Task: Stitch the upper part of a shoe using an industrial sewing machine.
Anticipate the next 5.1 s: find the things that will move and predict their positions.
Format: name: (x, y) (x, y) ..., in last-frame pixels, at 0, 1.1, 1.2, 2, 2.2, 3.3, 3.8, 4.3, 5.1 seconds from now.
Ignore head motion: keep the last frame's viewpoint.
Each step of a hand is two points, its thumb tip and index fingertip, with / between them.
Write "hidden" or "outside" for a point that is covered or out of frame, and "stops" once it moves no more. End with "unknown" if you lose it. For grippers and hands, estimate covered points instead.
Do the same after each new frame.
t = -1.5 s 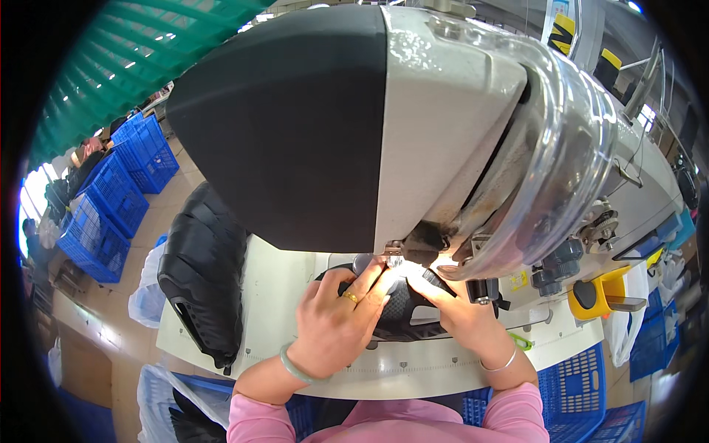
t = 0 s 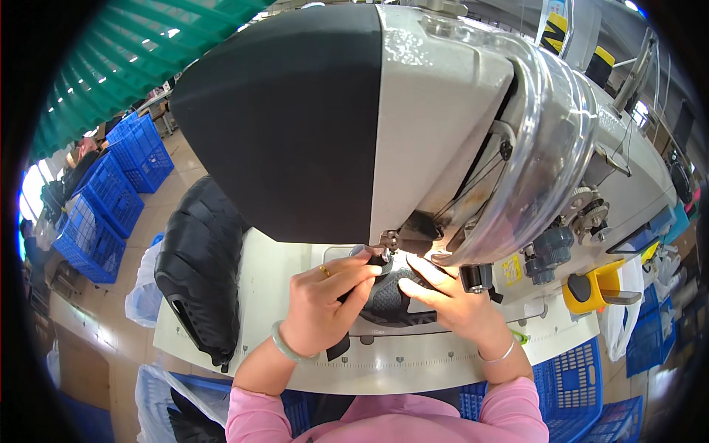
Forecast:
black mesh shoe upper: (393, 299) (397, 283) (399, 290) (403, 289) (406, 291) (417, 285) stops
curved black trim strip: (341, 339) (353, 338) (355, 336) (370, 339) (377, 325) (400, 313) (410, 309) (409, 306) (408, 296)
left hand: (366, 285)/(372, 273) (371, 284)/(378, 270) (369, 277)/(375, 264) (377, 285)/(377, 270) (362, 303)/(377, 273) (354, 301)/(381, 282) (368, 295)/(386, 281) (369, 301)/(387, 280) (366, 289)/(382, 271)
right hand: (434, 298)/(404, 284) (403, 306)/(411, 272) (400, 301)/(409, 266) (410, 295)/(414, 277) (414, 291)/(424, 276) (430, 292)/(402, 280) (418, 311)/(402, 294) (415, 304)/(404, 284) (423, 295)/(402, 282)

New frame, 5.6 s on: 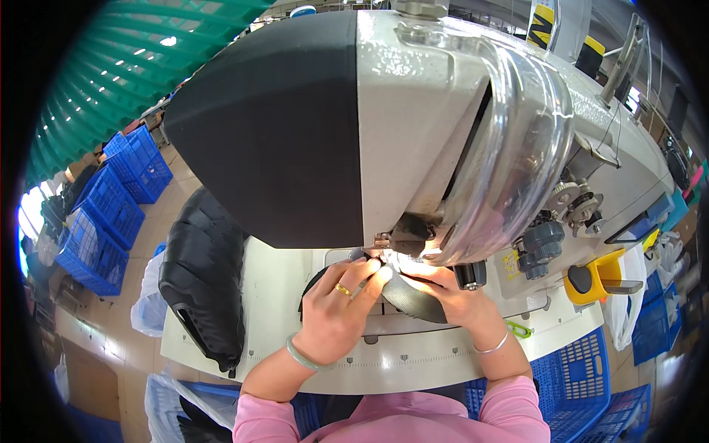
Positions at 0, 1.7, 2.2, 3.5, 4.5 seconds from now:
black mesh shoe upper: (414, 281) (402, 290) (405, 294) (399, 293) (407, 295)
curved black trim strip: (408, 297) (394, 269) (405, 287) (392, 270) (403, 292)
right hand: (416, 294)/(403, 278) (421, 301)/(400, 281) (406, 309)/(396, 285) (399, 303)/(399, 282) (410, 310)/(402, 286)

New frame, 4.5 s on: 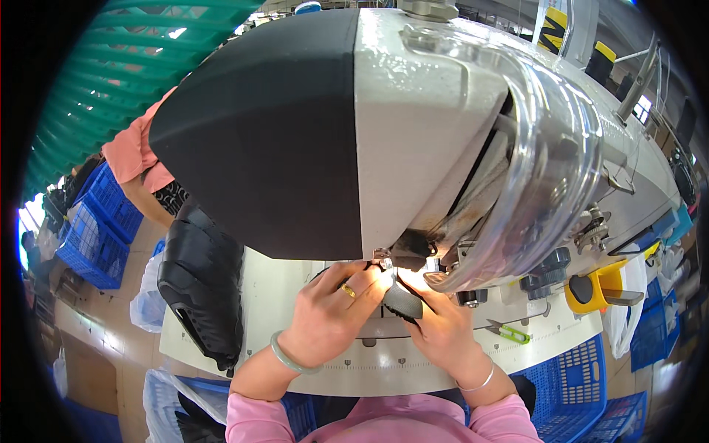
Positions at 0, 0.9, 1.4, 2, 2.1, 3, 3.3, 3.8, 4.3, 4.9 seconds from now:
black mesh shoe upper: (405, 301) (411, 296) (409, 294) (400, 297) (402, 301) (411, 296) (410, 295) (417, 297) (417, 293) (414, 289)
curved black trim strip: (401, 299) (398, 300) (398, 296) (398, 275) (402, 281) (396, 294) (395, 295) (394, 295) (392, 295) (390, 276)
left hand: (367, 303)/(382, 284) (367, 303)/(380, 287) (364, 301)/(380, 281) (368, 283)/(374, 270) (372, 289)/(381, 276) (365, 293)/(379, 275) (368, 295)/(379, 278) (364, 290)/(378, 278) (363, 294)/(378, 280) (361, 290)/(371, 270)
right hand: (409, 315)/(401, 291) (408, 320)/(408, 315) (409, 312)/(416, 315) (391, 313)/(390, 288) (390, 317)/(390, 294) (408, 311)/(413, 315) (408, 311)/(403, 302) (392, 318)/(391, 298) (406, 316)/(398, 295) (402, 313)/(394, 293)

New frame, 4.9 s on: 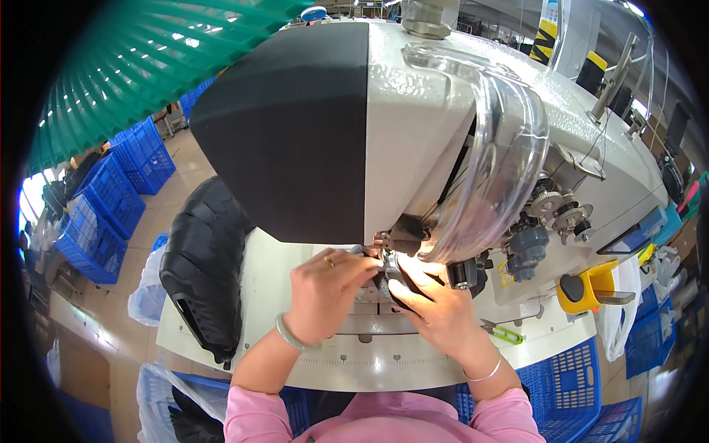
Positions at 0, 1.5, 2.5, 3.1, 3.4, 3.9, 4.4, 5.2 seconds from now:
black mesh shoe upper: (410, 284) (413, 282) (403, 295) (392, 296) (391, 297) (389, 290) (389, 293) (400, 280)
left hand: (359, 284)/(370, 264) (361, 290)/(380, 271) (363, 287)/(379, 275) (366, 277)/(373, 267) (365, 281)/(374, 273) (366, 271)/(373, 264) (358, 273)/(370, 265) (368, 276)/(376, 264)
right hand: (398, 308)/(391, 288) (396, 302)/(392, 282) (406, 284)/(405, 258) (397, 289)/(401, 259) (396, 288)/(401, 258) (394, 286)/(407, 250) (391, 289)/(404, 259) (395, 273)/(416, 259)

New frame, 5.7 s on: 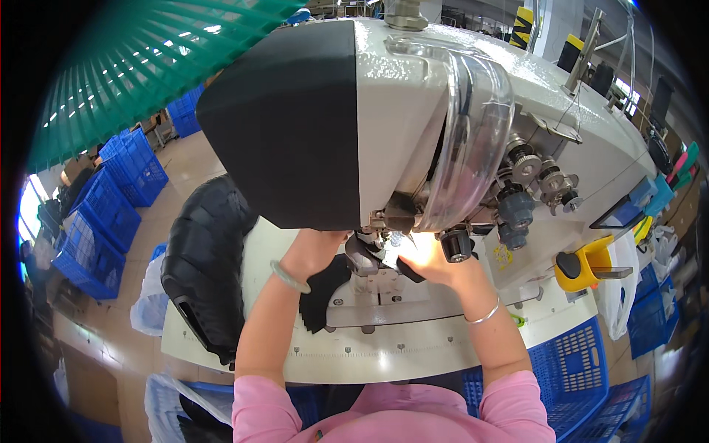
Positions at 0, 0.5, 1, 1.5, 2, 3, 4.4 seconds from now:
black mesh shoe upper: (394, 253) (390, 250) (380, 238) (388, 238) (272, 238) (385, 349) (212, 327)
left hand: (349, 231)/(352, 219) (353, 225)/(355, 216) (350, 223)/(352, 218) (353, 220)/(358, 202) (250, 231)/(241, 223) (371, 315)/(380, 316) (152, 286)/(148, 282)
right hand: (392, 258)/(397, 226) (412, 271)/(398, 237) (420, 261)/(398, 230) (426, 254)/(406, 228) (396, 286)/(381, 273) (393, 289)/(383, 313) (357, 355)/(338, 348)

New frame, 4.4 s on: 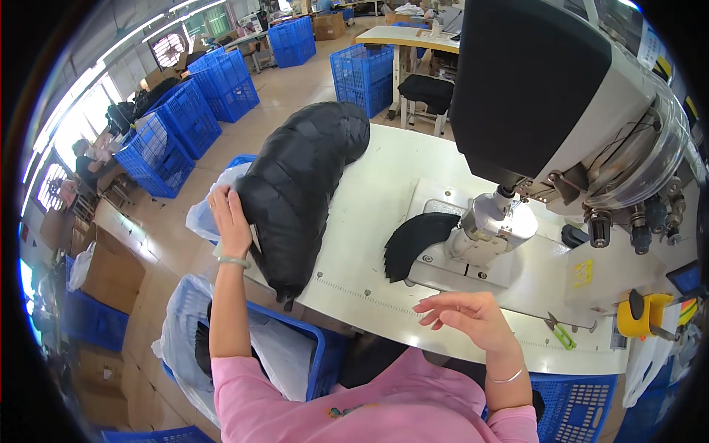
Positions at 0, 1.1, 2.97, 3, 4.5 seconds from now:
black mesh shoe upper: (279, 246) (289, 226) stops
small stack of black shoe uppers: hidden (524, 413) (611, 354) (611, 354) (617, 340)
left hand: (232, 186)/(227, 181) (457, 365)/(481, 366) (464, 368)/(478, 364) (465, 368)/(478, 364) (451, 247)/(469, 209)
right hand: (440, 317)/(422, 304) (508, 432)/(528, 432) (622, 360)/(628, 355) (620, 360)/(627, 356) (518, 279)/(510, 257)

